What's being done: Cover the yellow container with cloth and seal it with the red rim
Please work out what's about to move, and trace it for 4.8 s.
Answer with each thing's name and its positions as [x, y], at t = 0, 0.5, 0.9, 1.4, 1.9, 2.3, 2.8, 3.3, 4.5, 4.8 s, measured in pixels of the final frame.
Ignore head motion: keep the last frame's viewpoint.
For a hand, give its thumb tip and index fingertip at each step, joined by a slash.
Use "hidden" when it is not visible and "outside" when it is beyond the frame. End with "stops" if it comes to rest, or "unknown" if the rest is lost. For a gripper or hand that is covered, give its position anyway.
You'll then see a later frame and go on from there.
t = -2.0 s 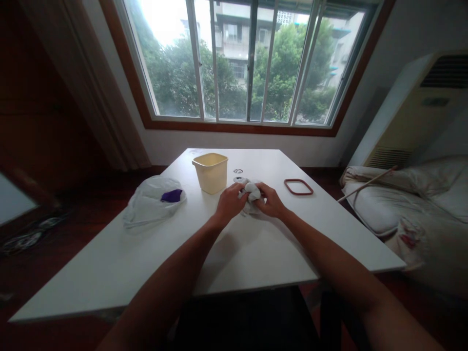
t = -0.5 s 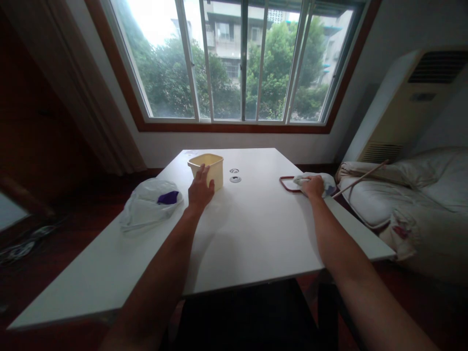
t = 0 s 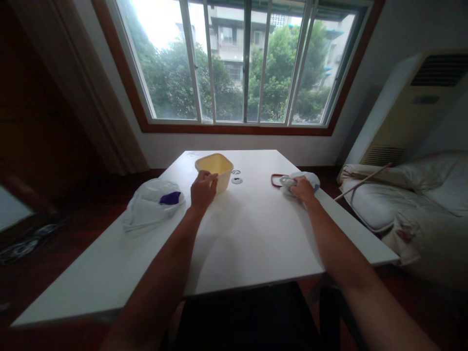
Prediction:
yellow plastic container: [216, 172] [232, 180] [242, 176] stops
loose translucent white plastic bag: [151, 206] [151, 206] [151, 206] [151, 206] [154, 203] [208, 202] [204, 201] [196, 202] stops
purple cloth: [170, 198] [170, 198] [170, 198] [170, 198] [170, 198] [187, 193] [208, 187] [203, 189] [247, 195] [250, 193]
left hand: [216, 179]/[217, 174] [226, 179]/[228, 176] [230, 185]/[229, 172] unknown
right hand: [294, 186]/[291, 181] [276, 182]/[271, 176] [258, 196]/[252, 189] [254, 202]/[249, 196] [253, 204]/[249, 198] [254, 202]/[248, 196] [253, 203]/[248, 198] [251, 206]/[246, 195] [253, 194]/[253, 198] [251, 198]/[250, 187]

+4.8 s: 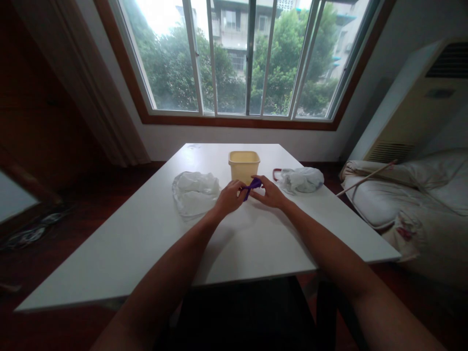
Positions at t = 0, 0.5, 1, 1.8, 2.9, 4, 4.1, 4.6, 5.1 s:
yellow plastic container: [244, 168] [244, 168] [244, 168] [241, 175] [255, 185] [257, 190] [256, 191] [261, 192] [264, 191]
purple cloth: [252, 187] [251, 194] [247, 187] [255, 196] [262, 185] [251, 197] [250, 198] [252, 202] [251, 195]
left hand: [246, 190]/[247, 190] [249, 191]/[249, 192] [245, 188]/[243, 190] [247, 197]/[225, 163] [249, 201]/[242, 171] [249, 200]/[251, 177] [248, 201]/[249, 176] [251, 207]/[250, 176] [254, 208]/[252, 176]
right hand: [252, 192]/[251, 182] [255, 186]/[256, 190] [253, 176]/[252, 179] [261, 183]/[261, 189] [256, 186]/[256, 189] unknown

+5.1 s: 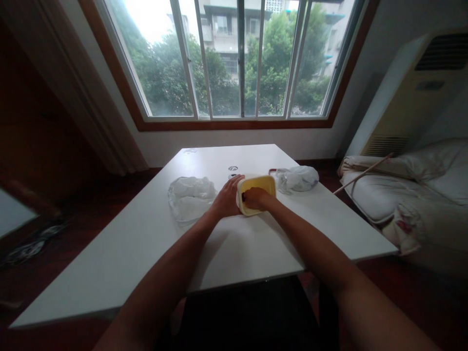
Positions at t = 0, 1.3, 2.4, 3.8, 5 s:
purple cloth: [244, 197] [243, 197] [254, 185] hidden [248, 178]
right hand: [242, 202]/[245, 200] [246, 205]/[243, 209] [245, 191]/[250, 186] [247, 198]/[250, 206] [260, 180]/[261, 176]

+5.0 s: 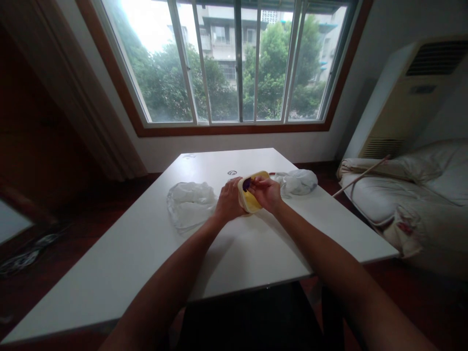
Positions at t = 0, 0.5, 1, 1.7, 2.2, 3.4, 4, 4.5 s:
yellow plastic container: [252, 192] [252, 194] [251, 192] [248, 189] [247, 189] [245, 186] stops
purple cloth: [247, 183] [249, 183] [245, 185] [238, 185] [247, 178] [245, 197] [241, 202] [247, 195]
left hand: [251, 206]/[243, 179] [252, 208]/[244, 180] [251, 207]/[243, 179] [248, 204]/[240, 178] [250, 206]/[240, 178] [247, 203]/[236, 175] stops
right hand: [260, 184]/[261, 181] [261, 183]/[262, 179] [256, 187]/[255, 183] [252, 190]/[251, 186] [254, 183]/[255, 179] [246, 189]/[251, 199] [242, 202]/[244, 207] [253, 188]/[258, 196]

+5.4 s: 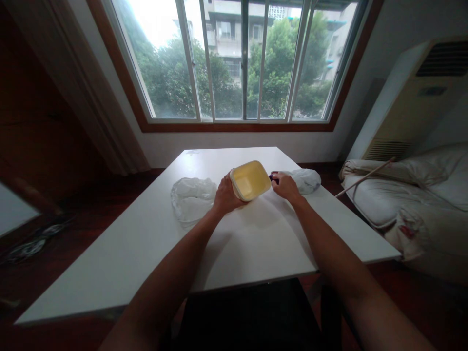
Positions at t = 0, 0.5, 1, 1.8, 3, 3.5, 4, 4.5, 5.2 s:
yellow plastic container: [249, 181] [245, 181] [241, 177] [237, 167] stops
loose translucent white plastic bag: [193, 199] [193, 199] [193, 199] [193, 199] [219, 207] [252, 199] [247, 188] [236, 181] [241, 208]
purple cloth: [273, 177] [274, 182] [274, 188] stops
right hand: [274, 182]/[272, 178] [263, 188]/[262, 183] [255, 187]/[254, 183] [254, 191]/[252, 189] [248, 206]/[242, 193] [262, 186]/[262, 188] [276, 179]/[273, 183] [289, 177]/[286, 168] [253, 198]/[249, 195]

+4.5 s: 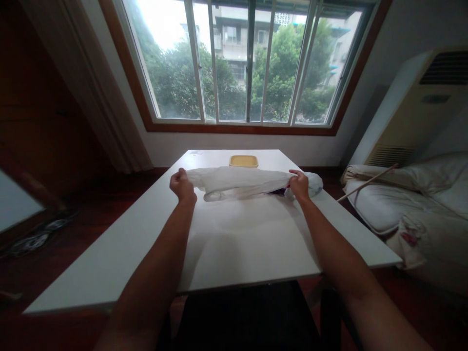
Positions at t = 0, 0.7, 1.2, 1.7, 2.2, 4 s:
loose translucent white plastic bag: [240, 181] [244, 209] [243, 208] [254, 192] [250, 203] [238, 189]
left hand: [183, 167]/[184, 172] [245, 209]/[240, 194] [244, 198]/[240, 197] [226, 187]/[225, 188] [243, 190]/[240, 183] [207, 175]/[207, 179]
right hand: [291, 179]/[289, 171] [256, 199]/[252, 196] [257, 206]/[247, 200] [282, 174]/[280, 173] [249, 200]/[247, 186] [272, 186]/[269, 181]

